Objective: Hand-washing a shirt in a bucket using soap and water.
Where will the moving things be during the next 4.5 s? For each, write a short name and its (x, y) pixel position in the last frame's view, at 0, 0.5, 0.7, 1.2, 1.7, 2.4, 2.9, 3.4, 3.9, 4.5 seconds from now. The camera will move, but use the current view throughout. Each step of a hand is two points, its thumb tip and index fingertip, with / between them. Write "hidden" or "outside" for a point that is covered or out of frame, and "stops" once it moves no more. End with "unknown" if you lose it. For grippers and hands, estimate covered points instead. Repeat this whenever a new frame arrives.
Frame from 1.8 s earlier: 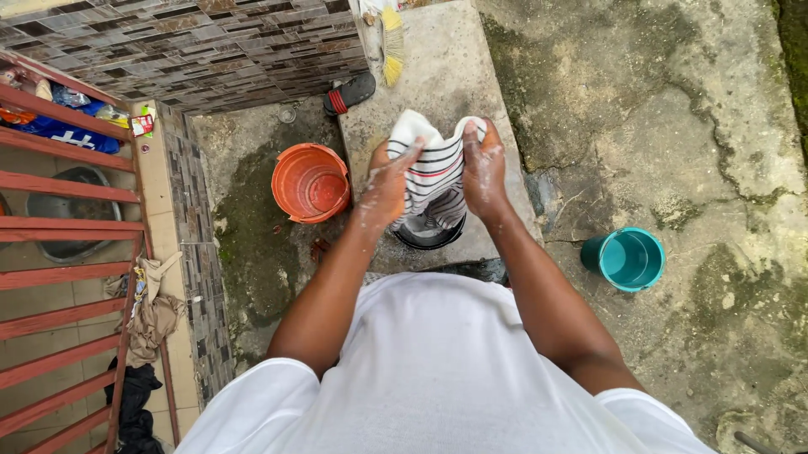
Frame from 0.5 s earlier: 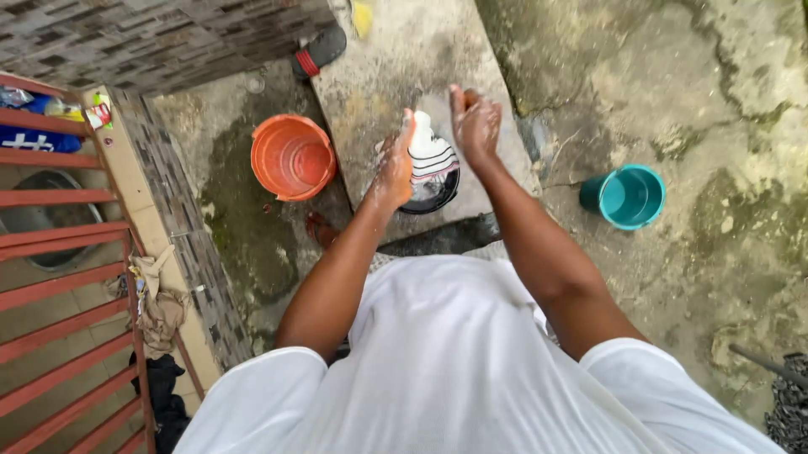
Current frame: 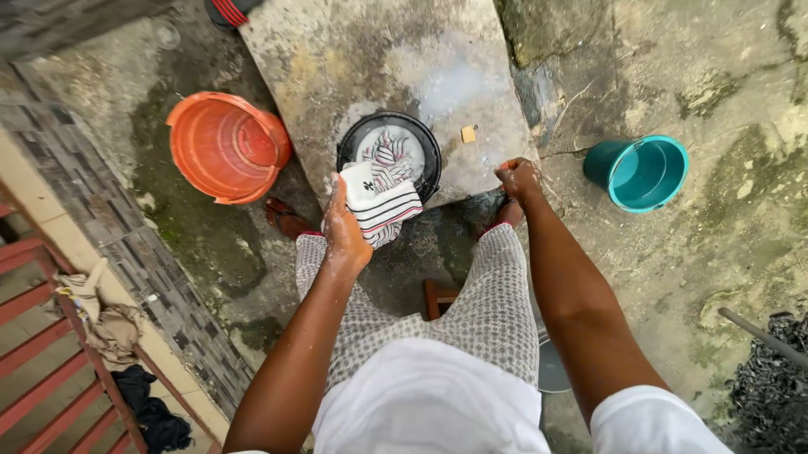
white striped shirt: (383, 195) (387, 151) (388, 147) (385, 155) (369, 162) (406, 157) (398, 181) (395, 156) (391, 146) (392, 145)
small yellow soap bar: (468, 134) (459, 132) hidden hidden hidden hidden hidden hidden hidden (391, 170)
left hand: (330, 174)/(358, 166) (344, 145)/(366, 145) (343, 141)/(365, 142) (338, 151)/(358, 153) (351, 201)/(353, 193) (378, 184)/(401, 188) (392, 189)/(394, 188) (378, 162)/(388, 155) (382, 181)/(386, 177) (384, 160)/(397, 161)
right hand: (494, 165)/(500, 165) (462, 145)/(465, 126) (458, 141)/(458, 130) (452, 109)/(454, 128) (407, 159)/(402, 160) (377, 180)/(386, 183) (408, 156)/(412, 169) (385, 176)/(389, 172) (380, 156)/(390, 150) (387, 169)/(389, 173)

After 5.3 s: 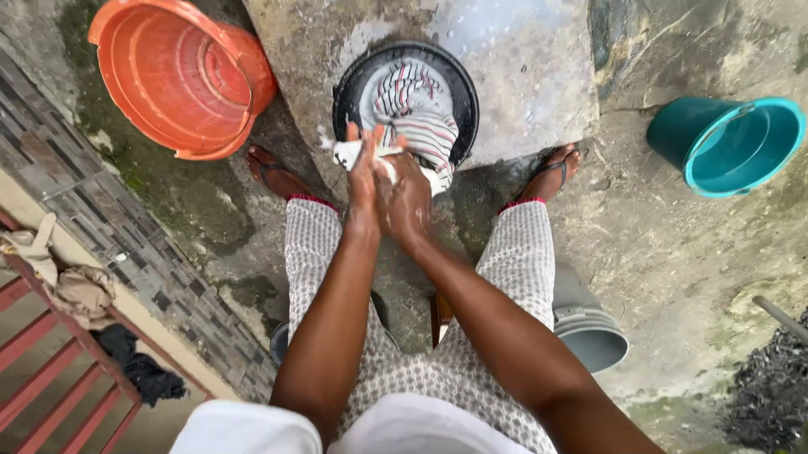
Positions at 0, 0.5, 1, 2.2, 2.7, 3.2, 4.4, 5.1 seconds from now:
white striped shirt: (407, 132) (405, 142) (391, 143) (409, 292) outside outside hidden outside
left hand: (367, 145)/(360, 128) (371, 129)/(386, 144) (334, 136)/(346, 140) (402, 289)/(421, 235) unknown
right hand: (384, 160)/(388, 154) (483, 92)/(469, 120) (495, 141)/(491, 148) (416, 312)/(416, 247) unknown

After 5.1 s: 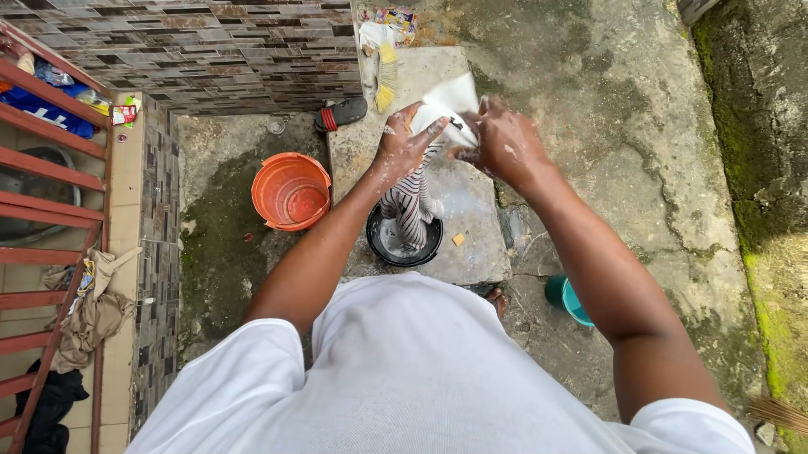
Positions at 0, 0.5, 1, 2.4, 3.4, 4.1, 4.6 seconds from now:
white striped shirt: (423, 158) (444, 154) (415, 197) (433, 202) (431, 173) (440, 189) (422, 186)
left hand: (444, 122)/(436, 116) (427, 140)/(431, 154) (413, 133)/(432, 152) (456, 194)/(428, 183) (402, 119)/(407, 123) (421, 129)/(437, 147) (380, 132)/(389, 141)
right hand: (456, 157)/(471, 103) (487, 108)/(489, 87) (414, 166)/(420, 157) (423, 142)/(433, 152) (461, 178)/(460, 177) (425, 137)/(445, 154) (466, 149)/(458, 170)

